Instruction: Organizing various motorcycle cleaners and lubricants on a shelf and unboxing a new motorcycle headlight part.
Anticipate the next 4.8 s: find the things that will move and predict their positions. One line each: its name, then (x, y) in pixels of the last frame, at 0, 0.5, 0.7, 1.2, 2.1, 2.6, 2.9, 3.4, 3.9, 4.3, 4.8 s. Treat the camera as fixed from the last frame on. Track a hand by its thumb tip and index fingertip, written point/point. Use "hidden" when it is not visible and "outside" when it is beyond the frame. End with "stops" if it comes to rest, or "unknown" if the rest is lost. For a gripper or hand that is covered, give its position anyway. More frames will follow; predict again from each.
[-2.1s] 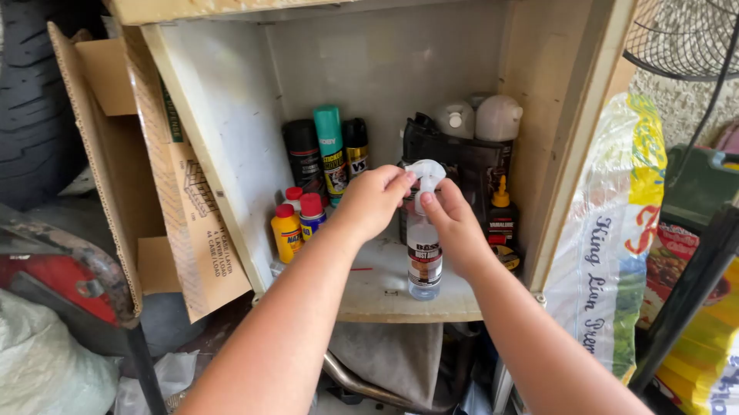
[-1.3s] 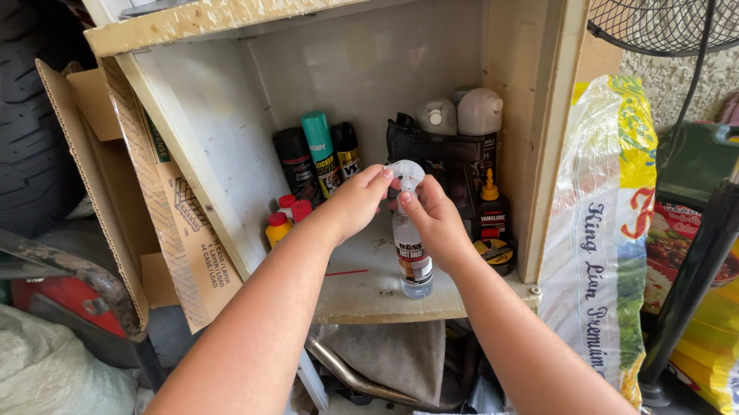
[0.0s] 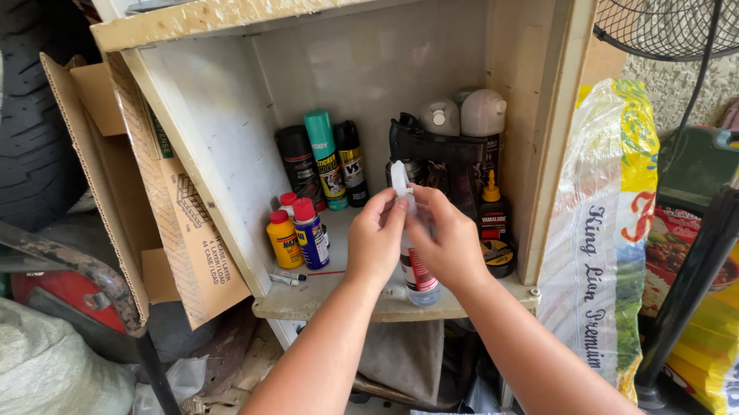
small clear spray bottle with white trigger: (416, 248) (418, 246) (420, 249) (421, 246) (421, 230) (412, 231) (409, 242) (400, 243) (401, 240) (397, 241) (496, 264)
left hand: (405, 203)/(402, 190) (411, 207)/(405, 194) (413, 209)/(412, 197) (450, 212)/(421, 195) (441, 201)/(424, 200) (404, 213)/(397, 187) (403, 220)/(394, 194) (413, 229)/(390, 209) (418, 233)/(375, 214) (417, 237)/(353, 199) (516, 290)/(492, 244)
right hand: (406, 218)/(412, 189) (425, 201)/(426, 196) (427, 199)/(426, 199) (418, 201)/(403, 196) (425, 200)/(415, 200) (412, 208)/(417, 201) (409, 211)/(415, 195) (409, 197)/(405, 194) (428, 243)/(431, 239) (427, 244)/(430, 241) (478, 239)/(468, 209)

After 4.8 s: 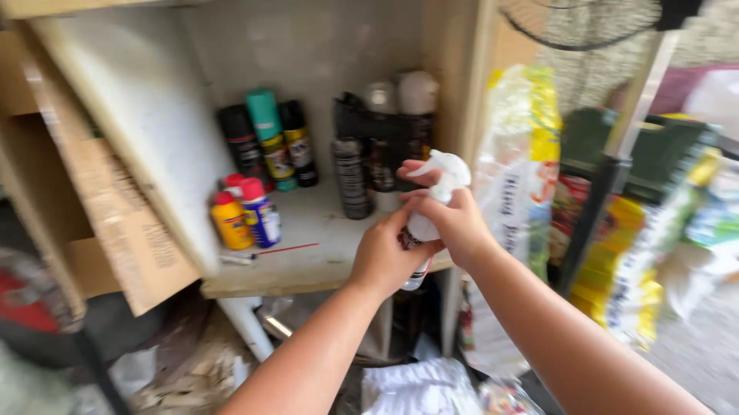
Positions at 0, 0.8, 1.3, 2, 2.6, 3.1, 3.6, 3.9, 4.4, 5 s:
small clear spray bottle with white trigger: (427, 224) outside outside outside outside outside (615, 294) (444, 220) (314, 196) (290, 172)
left hand: (443, 243)/(423, 207) (651, 331)/(649, 322) (672, 343)/(669, 333) (686, 354)/(694, 346) (688, 350)/(696, 344) (633, 323)/(637, 317) (568, 350)/(556, 285) (448, 283)/(437, 246) (314, 263)/(306, 241) (303, 237)/(302, 218)
right hand: (410, 202)/(402, 177) outside outside outside outside outside (609, 252)/(622, 221) (437, 183)/(445, 146) (301, 199)/(316, 171) (283, 171)/(296, 144)

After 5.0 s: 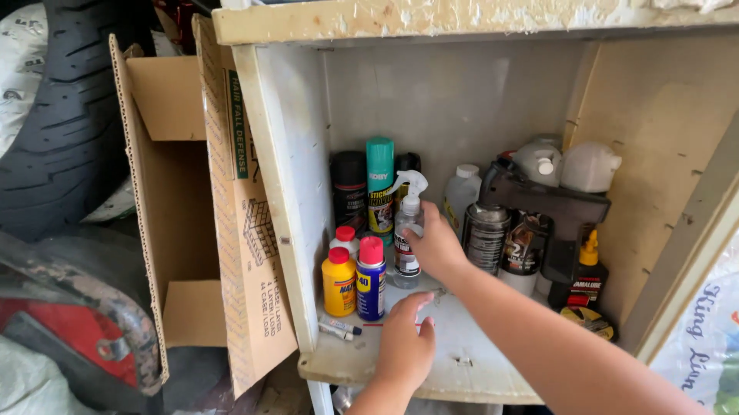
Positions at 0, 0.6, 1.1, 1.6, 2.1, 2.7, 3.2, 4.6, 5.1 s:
small clear spray bottle with white trigger: (408, 233) (422, 201) (434, 202) stops
left hand: (428, 321)/(428, 296) (425, 322)/(428, 300) (421, 317)/(430, 307) (414, 319)/(427, 307) (413, 319)/(422, 297) (274, 379)/(336, 358) outside (266, 385)/(262, 384) (354, 343)/(345, 341)
right hand: (405, 232)/(423, 202) (415, 211)/(438, 194) (434, 236)/(458, 206) (423, 246)/(449, 226) (426, 236)/(426, 230) (499, 359)/(426, 360) outside outside outside/(392, 392)

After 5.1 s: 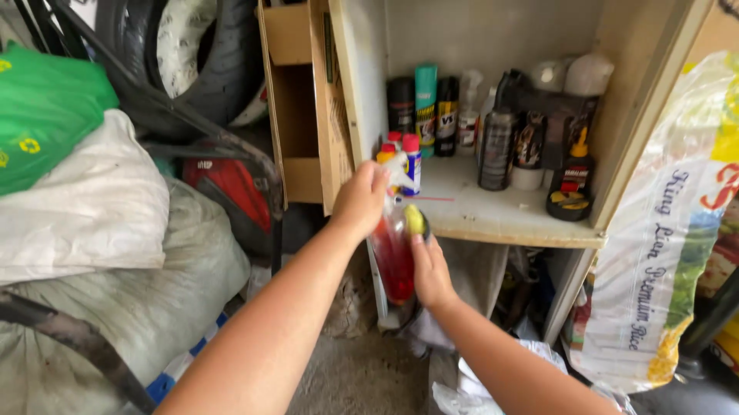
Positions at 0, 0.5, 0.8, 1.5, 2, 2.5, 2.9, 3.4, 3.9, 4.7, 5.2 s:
large spray bottle with red label: (393, 244) (399, 248) (386, 215) (401, 226) (386, 224) (396, 239) (398, 230) (371, 198) (411, 202) (376, 221) (406, 210)
gray and yellow microfiber cloth: (423, 277) (433, 282) (434, 258) (420, 299) (424, 273) (409, 315) (416, 300) (393, 266) (413, 271) (378, 306) hidden
left hand: (387, 171)/(383, 176) (384, 175)/(382, 181) (386, 164)/(381, 172) (390, 183)/(375, 184) (379, 192)/(407, 203) (373, 195)/(396, 201) (404, 200)/(403, 204) (373, 175)/(388, 183) (437, 204)/(417, 182) (385, 190)/(361, 174) (414, 177)/(399, 165)
right hand: (414, 234)/(410, 218) (419, 260)/(420, 237) (376, 260)/(391, 229) (385, 254)/(421, 215) (400, 205)/(402, 180) (427, 252)/(416, 240) (430, 210)/(415, 211) (373, 243)/(386, 202) (452, 182)/(418, 186) (410, 265)/(385, 266) (463, 200)/(456, 198)

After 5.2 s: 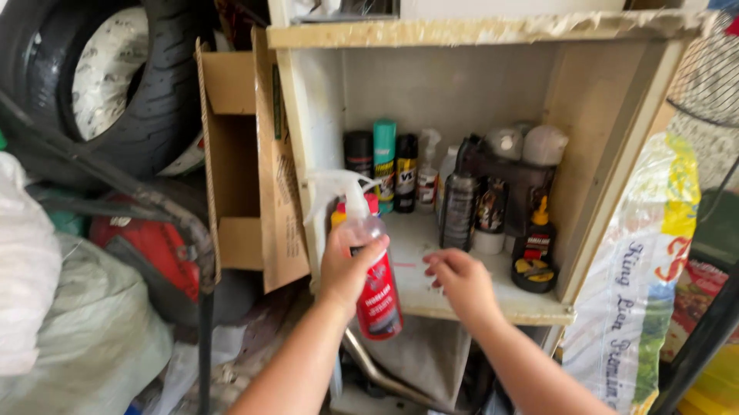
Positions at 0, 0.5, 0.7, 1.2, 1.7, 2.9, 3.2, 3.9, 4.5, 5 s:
large spray bottle with red label: (372, 271) (422, 240) (424, 241) (436, 242) (433, 227) (428, 178) stops
white folded cloth: outside outside outside outside outside outside outside outside outside (400, 390)
left hand: (382, 242)/(365, 226) (429, 210)/(412, 195) (421, 204)/(405, 191) (431, 208)/(408, 187) (438, 211)/(421, 195) (413, 241)/(416, 228) (399, 246)/(401, 235) (449, 370)/(456, 361) (431, 408)/(421, 413) (353, 355)/(350, 361)
right hand: (435, 263)/(426, 260) (428, 116)/(420, 106) (443, 118)/(438, 108) (441, 131)/(443, 128) (417, 144)/(402, 141) (416, 125)/(408, 131) (438, 214)/(428, 216) (601, 300)/(543, 316) outside outside

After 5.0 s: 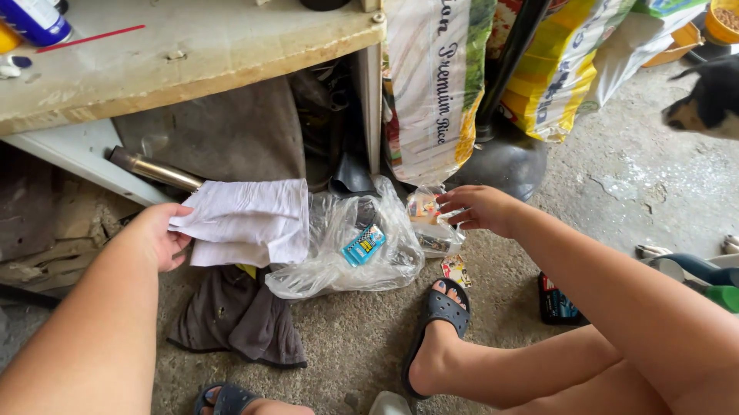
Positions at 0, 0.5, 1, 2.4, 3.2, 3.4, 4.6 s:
white folded cloth: (246, 221) (216, 268) (216, 268) hidden hidden hidden hidden
small blue glue packet: (363, 244) (352, 249) (275, 176) (55, 23) (83, 32) stops
small black bottle with white label: (366, 214) (345, 210) (315, 204) outside hidden hidden outside
yellow bottle with red cap: (5, 37) (5, 37) (5, 37) (5, 37) (5, 37) outside outside
blue WD-40 can with red cap: (35, 17) (35, 17) (35, 17) (35, 17) (35, 17) (35, 17) outside
left hand: (192, 208)/(195, 216) (188, 235)/(169, 236) (281, 159)/(298, 165) (30, 21)/(3, 12) (45, 12)/(10, 22) (50, 14)/(14, 22) (46, 22)/(28, 46)
right hand: (451, 192)/(436, 200) (372, 242)/(362, 235) (293, 167)/(286, 179) outside outside outside outside

